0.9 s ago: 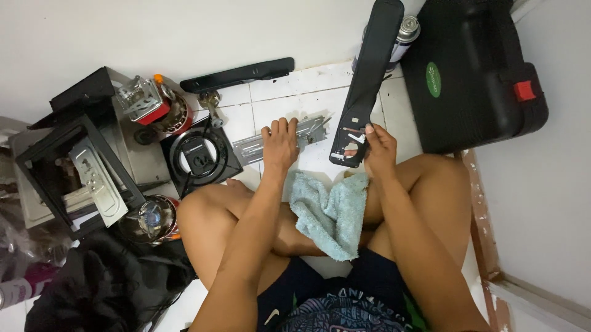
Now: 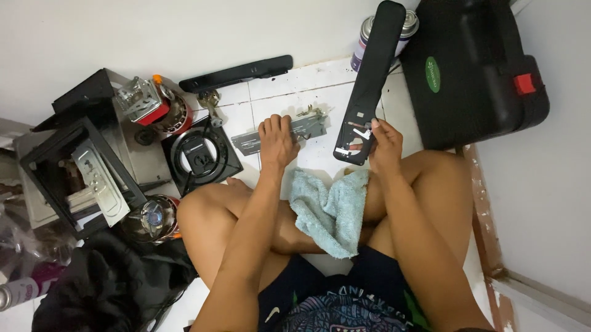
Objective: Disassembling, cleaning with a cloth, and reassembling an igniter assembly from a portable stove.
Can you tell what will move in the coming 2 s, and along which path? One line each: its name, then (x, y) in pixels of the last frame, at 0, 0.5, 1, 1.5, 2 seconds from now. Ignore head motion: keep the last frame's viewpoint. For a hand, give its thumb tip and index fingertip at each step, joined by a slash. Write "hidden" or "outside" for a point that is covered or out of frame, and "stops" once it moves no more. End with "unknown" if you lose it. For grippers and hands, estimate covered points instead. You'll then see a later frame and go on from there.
long black stove panel with lever: (370, 81) (368, 83) (359, 88) (347, 90) (349, 87)
left hand: (294, 146)/(288, 121) (289, 144)/(287, 122) (281, 141)/(283, 127) (282, 140)/(283, 132) (287, 143)/(287, 136)
right hand: (375, 120)/(367, 117) (374, 121)/(365, 118) (367, 123)/(358, 123) (360, 128)/(352, 127) (349, 128)/(342, 122)

